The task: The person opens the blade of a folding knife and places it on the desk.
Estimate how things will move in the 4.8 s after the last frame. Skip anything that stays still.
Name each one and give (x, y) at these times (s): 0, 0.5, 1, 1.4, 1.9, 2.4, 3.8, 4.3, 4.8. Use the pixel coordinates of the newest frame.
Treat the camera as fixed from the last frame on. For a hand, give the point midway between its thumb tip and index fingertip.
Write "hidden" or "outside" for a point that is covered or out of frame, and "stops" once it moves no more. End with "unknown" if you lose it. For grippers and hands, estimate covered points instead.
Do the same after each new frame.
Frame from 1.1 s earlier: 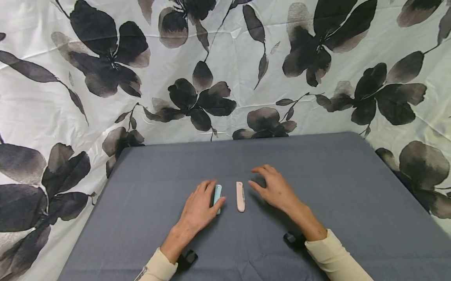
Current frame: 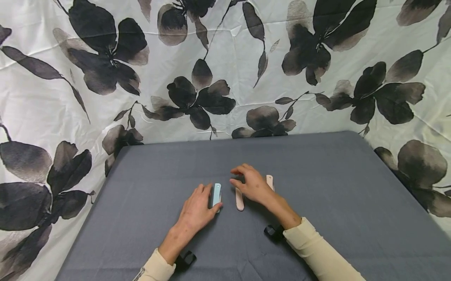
light blue folding knife: (216, 196) (216, 196) (216, 196) (214, 197) (214, 199) (215, 189) stops
left hand: (222, 195) (222, 197) (222, 200) (221, 203) (221, 205) (221, 195) (219, 186) stops
right hand: (235, 177) (230, 177) (226, 178) (223, 184) (220, 188) (221, 181) (220, 179) (221, 181) (224, 181)

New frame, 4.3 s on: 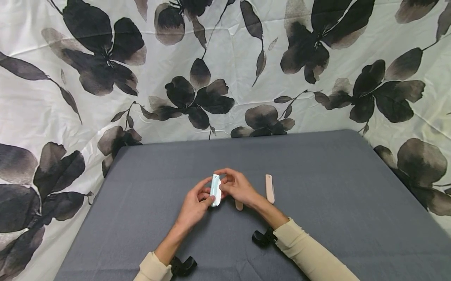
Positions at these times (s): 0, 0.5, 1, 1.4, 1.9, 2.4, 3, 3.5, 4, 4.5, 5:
right hand: (221, 181) (224, 182) (225, 183) (224, 186) (226, 185) (230, 180) (232, 180) (232, 183) (234, 184) (236, 182) (237, 182)

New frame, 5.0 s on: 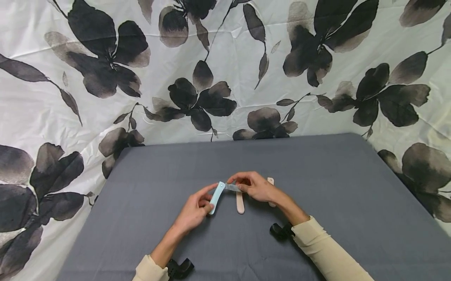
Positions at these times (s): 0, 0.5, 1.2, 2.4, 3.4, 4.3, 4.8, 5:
light blue folding knife: (217, 195) (219, 194) (220, 196) (222, 199) (225, 204) (226, 195) (224, 189) (223, 190)
left hand: (221, 196) (222, 196) (223, 198) (223, 203) (223, 209) (225, 200) stops
right hand: (238, 185) (238, 184) (240, 186) (241, 189) (241, 194) (239, 178) (237, 168) (236, 167)

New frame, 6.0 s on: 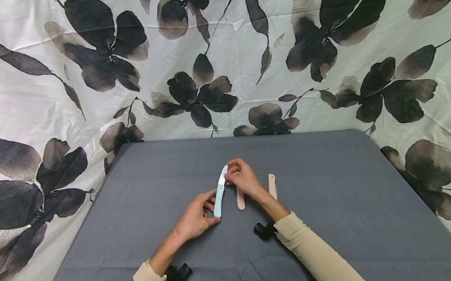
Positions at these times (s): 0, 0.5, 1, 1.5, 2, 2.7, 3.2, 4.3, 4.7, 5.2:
pale pink folding knife: (240, 196) (240, 196) (240, 196) (240, 196) (240, 196) (240, 196) (243, 191) (243, 192) (241, 193) (241, 185)
left hand: (224, 206) (222, 206) (222, 207) (222, 208) (223, 202) (236, 195) (246, 197) (248, 200) (247, 200) (246, 191)
right hand: (231, 170) (227, 172) (226, 175) (227, 175) (239, 168) (252, 167) (252, 171) (250, 181) (248, 181) (247, 176)

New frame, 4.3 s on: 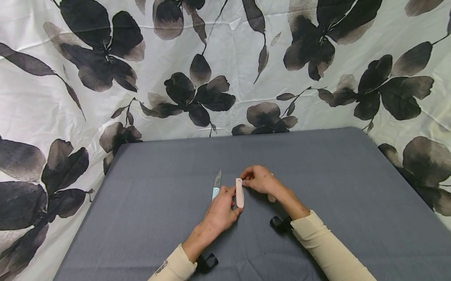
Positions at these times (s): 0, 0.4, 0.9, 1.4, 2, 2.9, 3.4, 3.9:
pale pink folding knife: (240, 193) (238, 194) (237, 186) (237, 181) (237, 181) stops
left hand: (245, 200) (244, 200) (243, 191) (244, 186) (242, 181) stops

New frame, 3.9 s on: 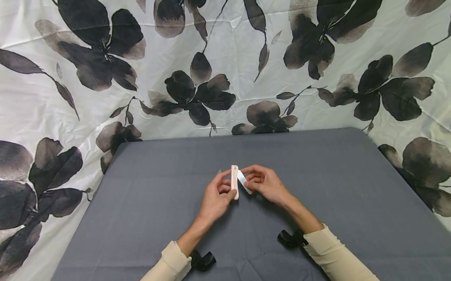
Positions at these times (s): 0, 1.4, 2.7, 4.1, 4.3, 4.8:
pale pink folding knife: (235, 181) (234, 182) (234, 186) (237, 190) (237, 190) (239, 193)
left hand: (240, 181) (238, 184) (238, 189) (237, 194) stops
right hand: (248, 179) (252, 177) (256, 178) (258, 180) stops

